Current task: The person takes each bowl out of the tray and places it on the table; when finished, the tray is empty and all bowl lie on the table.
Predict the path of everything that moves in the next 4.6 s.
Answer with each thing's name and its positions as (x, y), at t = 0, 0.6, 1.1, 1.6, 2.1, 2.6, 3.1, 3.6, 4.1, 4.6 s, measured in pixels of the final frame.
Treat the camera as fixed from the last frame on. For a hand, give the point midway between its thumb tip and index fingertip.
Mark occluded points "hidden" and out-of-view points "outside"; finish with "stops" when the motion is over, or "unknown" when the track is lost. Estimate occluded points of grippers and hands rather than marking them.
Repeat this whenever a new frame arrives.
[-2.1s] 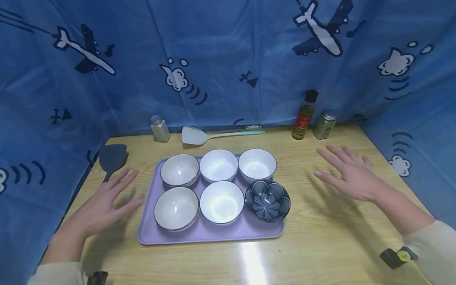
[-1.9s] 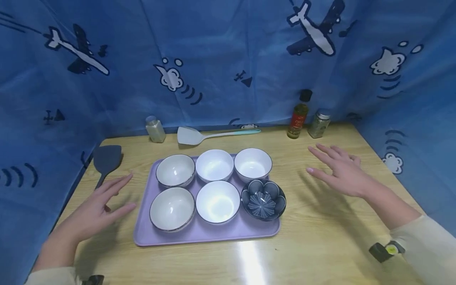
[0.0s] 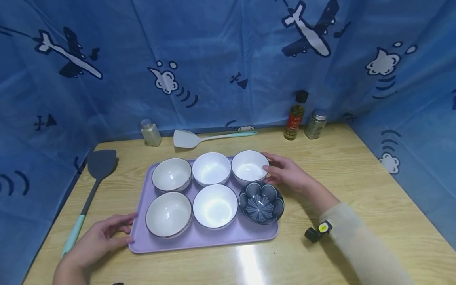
small white bowl with dark rim: (250, 167) (250, 167) (262, 157) (274, 150) stops
right hand: (261, 159) (262, 160) (272, 151) (283, 145) (285, 144) (284, 144) (285, 144) (296, 142) (285, 163) (271, 185)

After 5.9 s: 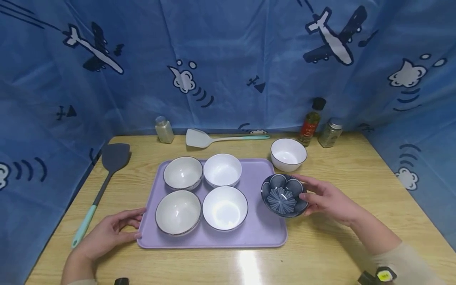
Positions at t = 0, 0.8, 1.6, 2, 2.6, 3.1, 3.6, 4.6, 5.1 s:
dark blue flower-patterned bowl: (284, 196) (324, 168) (326, 156) stops
right hand: (293, 183) (331, 161) (335, 152) (332, 151) (341, 148) (324, 153) (285, 171) (236, 166) (236, 164)

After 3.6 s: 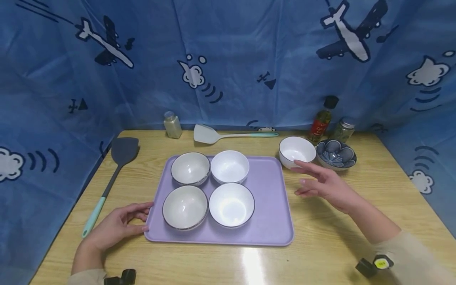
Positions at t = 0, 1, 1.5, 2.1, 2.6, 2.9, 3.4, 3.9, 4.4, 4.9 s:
plain white bowl: (230, 167) (230, 167) (231, 167) (248, 161) (274, 172) (297, 179) (305, 182) (303, 183) (302, 183) (299, 181)
right hand: (294, 170) (243, 163) (243, 161) (260, 155) (285, 164) (305, 170) (313, 173) (312, 174) (313, 174) (324, 171)

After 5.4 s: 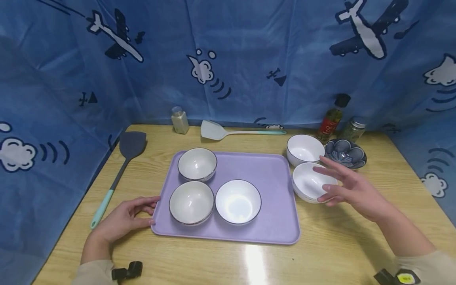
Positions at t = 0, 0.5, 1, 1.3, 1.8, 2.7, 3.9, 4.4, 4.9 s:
large white bowl with dark rim: (238, 202) (238, 202) (238, 202) (238, 202) (242, 205) (301, 196) (366, 183) (368, 183) (363, 186)
right hand: (317, 170) (277, 182) (254, 191) (250, 190) (253, 193) (309, 183) (370, 173) (374, 173) (368, 177)

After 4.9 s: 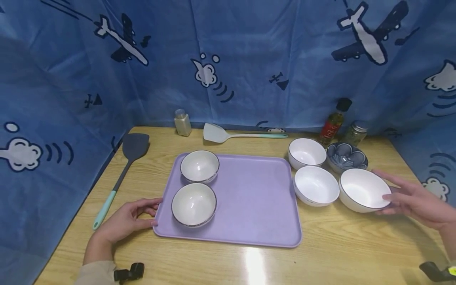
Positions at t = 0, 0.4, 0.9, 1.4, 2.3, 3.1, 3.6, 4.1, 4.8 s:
right hand: (370, 180) (368, 183) (368, 183) (383, 177) (315, 170) (251, 168) (229, 163) (216, 161) (218, 160)

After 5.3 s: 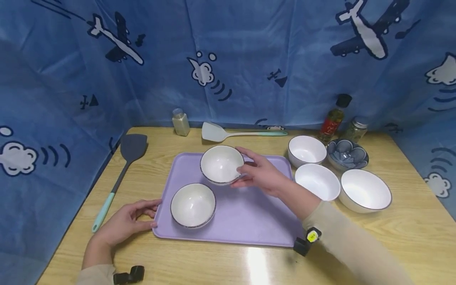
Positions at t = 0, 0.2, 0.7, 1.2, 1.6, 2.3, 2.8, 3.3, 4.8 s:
cream bowl with dark rim: (222, 165) (232, 170) (262, 199) (301, 216) (320, 223) (325, 227) (327, 227) stops
right hand: (236, 158) (246, 162) (275, 187) (310, 201) (325, 205) (328, 208) (330, 208) (333, 207) (276, 190)

